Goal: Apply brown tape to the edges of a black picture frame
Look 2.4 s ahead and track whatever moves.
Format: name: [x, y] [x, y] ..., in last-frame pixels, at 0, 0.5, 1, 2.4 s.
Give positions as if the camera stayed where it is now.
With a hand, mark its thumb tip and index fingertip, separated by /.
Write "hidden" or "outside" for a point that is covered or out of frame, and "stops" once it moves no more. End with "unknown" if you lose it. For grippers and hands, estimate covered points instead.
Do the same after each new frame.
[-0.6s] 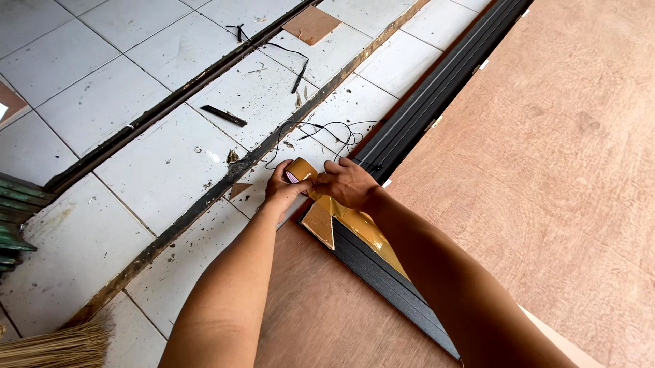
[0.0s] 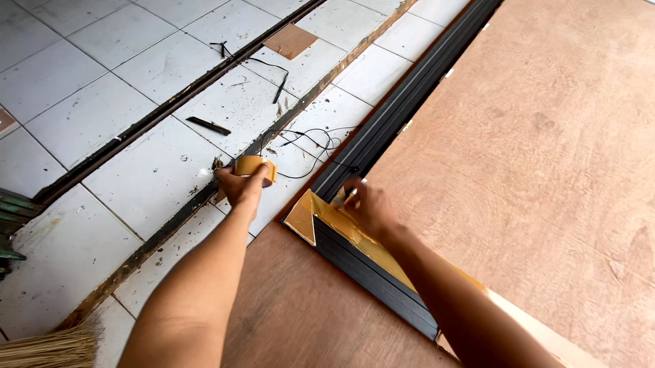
roll of brown tape: [255, 170] [499, 262] outside outside
scrap of brown tape: [342, 196] outside outside hidden
left hand: [270, 165]/[236, 167] [505, 262]/[485, 245] outside outside
right hand: [340, 210]/[337, 193] [425, 367]/[421, 363] outside outside

